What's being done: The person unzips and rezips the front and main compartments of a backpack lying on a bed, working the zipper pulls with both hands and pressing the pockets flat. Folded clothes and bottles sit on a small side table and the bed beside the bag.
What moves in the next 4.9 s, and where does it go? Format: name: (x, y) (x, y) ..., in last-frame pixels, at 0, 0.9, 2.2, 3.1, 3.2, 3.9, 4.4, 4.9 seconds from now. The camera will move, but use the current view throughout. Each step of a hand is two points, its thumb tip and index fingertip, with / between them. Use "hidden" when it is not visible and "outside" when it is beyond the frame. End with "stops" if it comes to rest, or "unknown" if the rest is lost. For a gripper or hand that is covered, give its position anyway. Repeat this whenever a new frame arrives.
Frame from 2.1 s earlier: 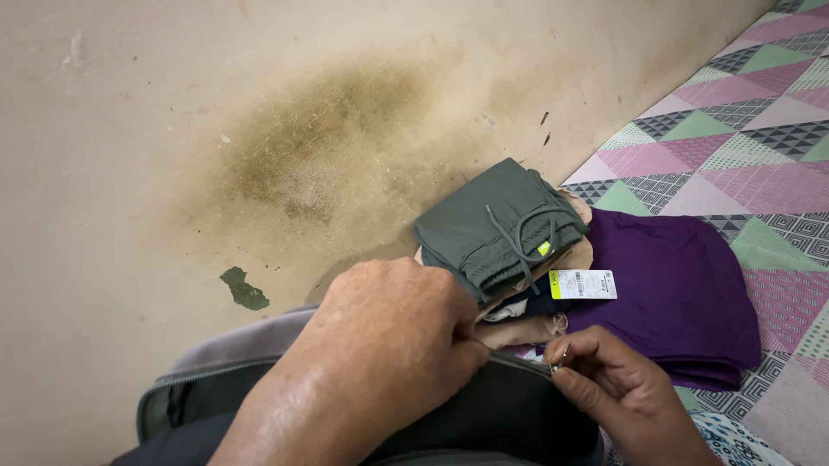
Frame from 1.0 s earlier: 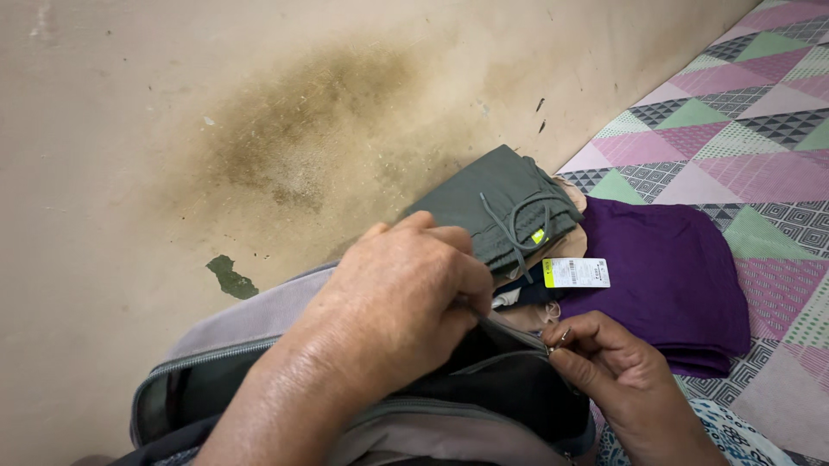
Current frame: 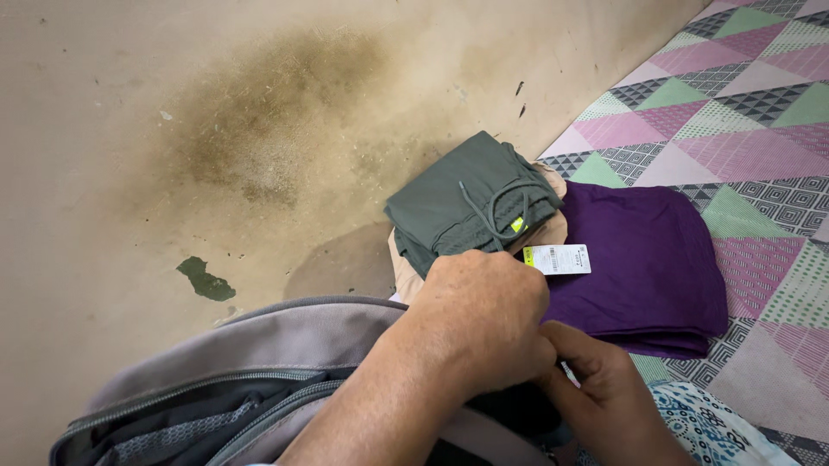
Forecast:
grey and black backpack: (311, 408) (286, 413) (300, 428) (296, 445) (300, 444) (346, 431) (303, 441) (302, 417)
left hand: (525, 351)/(508, 333) (449, 350)/(422, 342) (487, 364)/(469, 357) (461, 364)/(419, 357) (470, 355)/(422, 353) (350, 452)/(369, 403) (221, 390)/(239, 383) (265, 341)/(276, 342)
right hand: (530, 370)/(513, 353) (470, 387)/(471, 345) (496, 381)/(480, 346) (485, 386)/(458, 336) (460, 372)/(442, 356) (482, 358)/(462, 343) (490, 428)/(489, 407) (489, 434)/(473, 390)

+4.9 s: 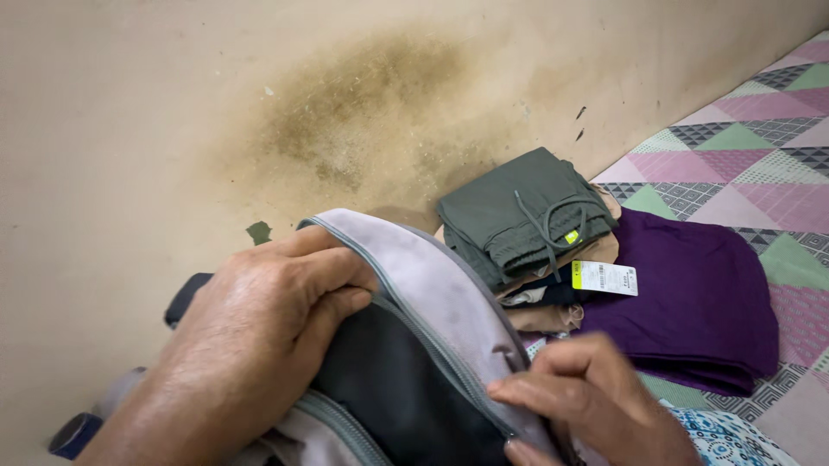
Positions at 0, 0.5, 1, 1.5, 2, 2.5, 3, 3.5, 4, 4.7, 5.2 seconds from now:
grey and black backpack: (369, 375) (367, 381) (380, 382) (383, 379) (380, 392) (376, 390) (376, 393) (373, 396) (370, 396) (360, 393) (357, 373)
left hand: (356, 297)/(360, 301) (380, 304)/(388, 298) (395, 297)/(399, 294) (391, 307)/(397, 295) (404, 287)/(408, 291) (403, 286)/(409, 282) (405, 281)/(408, 277) (398, 287)/(406, 273) (401, 287)/(407, 276) (397, 247)/(412, 247) (383, 383)/(332, 391)
right hand: (531, 428)/(522, 383) (499, 396)/(459, 344) (492, 372)/(470, 335) (488, 355)/(462, 296) (486, 323)/(507, 291) (514, 406)/(514, 371) outside/(537, 413) (578, 455)/(542, 403) outside/(548, 436) outside (379, 340)/(384, 333)

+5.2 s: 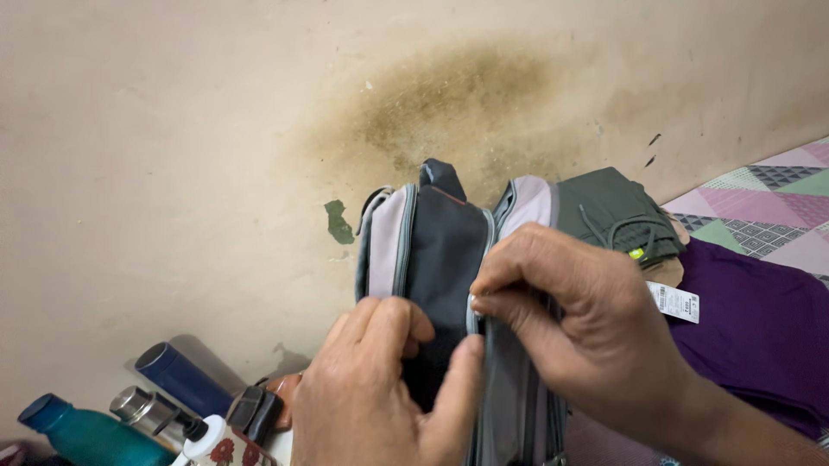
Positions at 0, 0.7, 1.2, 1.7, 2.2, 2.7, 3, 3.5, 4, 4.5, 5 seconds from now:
grey and black backpack: (453, 330) (452, 332) (446, 325) (438, 334) (443, 337) (443, 339) (430, 337) (421, 329) (400, 325) (402, 336) (398, 338)
left hand: (469, 346)/(422, 345) (479, 336)/(459, 345) (489, 351)/(441, 366) (479, 327)/(443, 329) (490, 339)/(452, 362) (494, 347)/(455, 377) (484, 354)/(443, 387) (461, 340)/(415, 323) (445, 362)/(431, 384) (451, 379)/(434, 381) (443, 383)/(435, 394)
right hand: (482, 302)/(490, 294) (474, 293)/(484, 292) (472, 249)/(485, 247) (469, 273)/(476, 273) (490, 301)/(483, 287) (482, 288)/(497, 286) (471, 275)/(480, 270) (445, 279)/(459, 270) (429, 336)/(446, 321) (441, 353)/(456, 340) (435, 335)/(458, 318)

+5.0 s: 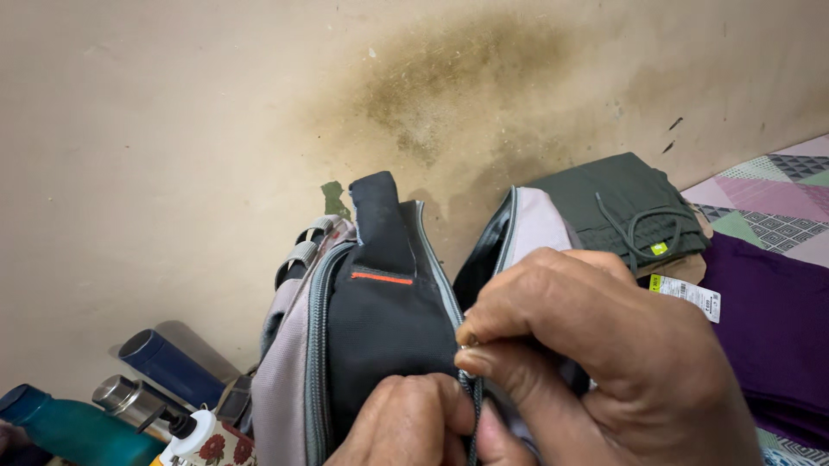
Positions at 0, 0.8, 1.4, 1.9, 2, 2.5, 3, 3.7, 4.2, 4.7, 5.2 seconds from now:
grey and black backpack: (414, 356) (414, 351) (420, 348) (421, 355) (422, 356) (421, 356) (422, 362) (427, 357) (436, 357) (433, 357) (414, 304)
left hand: (461, 401)/(455, 418) (477, 395)/(417, 317) (446, 366)/(401, 319) (447, 416)/(390, 340) (455, 422)/(391, 335) (432, 404)/(428, 390) (444, 424)/(449, 427) (492, 402)/(472, 376) (487, 420)/(460, 417) (488, 438)/(460, 443) (431, 220)/(401, 223)
right hand: (463, 362)/(493, 344) (454, 359)/(475, 340) (465, 386)/(490, 383) (464, 376)/(483, 376) (463, 371)/(482, 371) (451, 366)/(483, 362) (458, 366)/(486, 352) (475, 374)/(496, 360) (495, 384)/(512, 357) (506, 353)/(508, 341) (431, 120)/(427, 118)

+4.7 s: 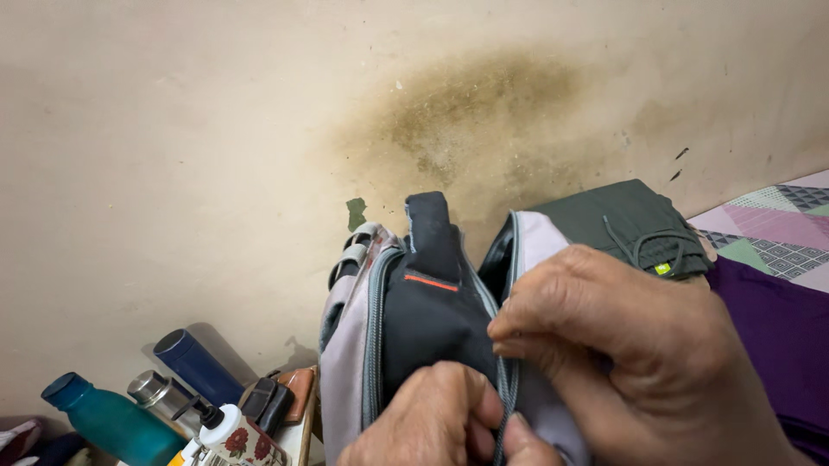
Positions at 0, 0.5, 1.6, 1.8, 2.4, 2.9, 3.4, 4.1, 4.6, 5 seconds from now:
grey and black backpack: (453, 356) (438, 309) (425, 334) (430, 333) (433, 337) (435, 343) stops
left hand: (499, 433)/(474, 434) (454, 238)/(430, 240) (423, 379)/(404, 374) (424, 388)/(406, 380) (434, 362)/(397, 321) (446, 340)/(428, 336) (459, 354)/(449, 349) (446, 371)/(440, 362) (454, 345)/(414, 320) (457, 341)/(444, 339)
right hand: (517, 351)/(519, 340) (457, 155)/(454, 154) (437, 326)/(436, 318) (436, 321)/(442, 313) (454, 269)/(461, 264) (455, 293)/(460, 289) (478, 330)/(476, 311) (490, 298)/(481, 286) (465, 295)/(480, 287) (481, 301)/(491, 297)

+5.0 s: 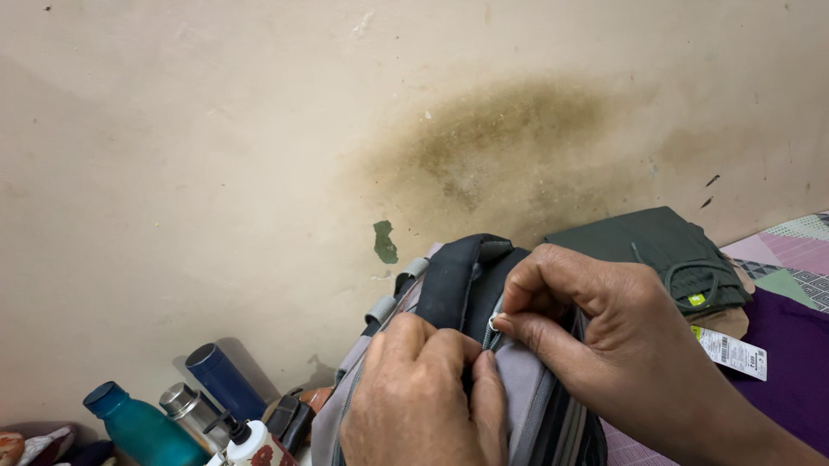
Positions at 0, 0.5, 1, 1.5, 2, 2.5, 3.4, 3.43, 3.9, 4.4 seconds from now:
grey and black backpack: (466, 369) (469, 370) (472, 379) (471, 371) (494, 368) (511, 370) (509, 369) (509, 370) (511, 378) (516, 380)
left hand: (485, 367)/(472, 363) (487, 379)/(479, 381) (493, 384)/(482, 388) (478, 398)/(468, 395) (465, 416)/(440, 420) (485, 429)/(459, 428) (429, 408)/(431, 431) (431, 409)/(431, 431) (479, 459)/(468, 453) (526, 460)/(481, 424)
right hand: (511, 326)/(521, 322) (531, 342)/(531, 316) (524, 363)/(548, 353) (534, 292)/(517, 300) (579, 338)/(572, 350) (583, 350)/(575, 303) (600, 316)/(594, 322) (602, 317)/(594, 322) (557, 331)/(568, 343) (565, 351)/(587, 353)

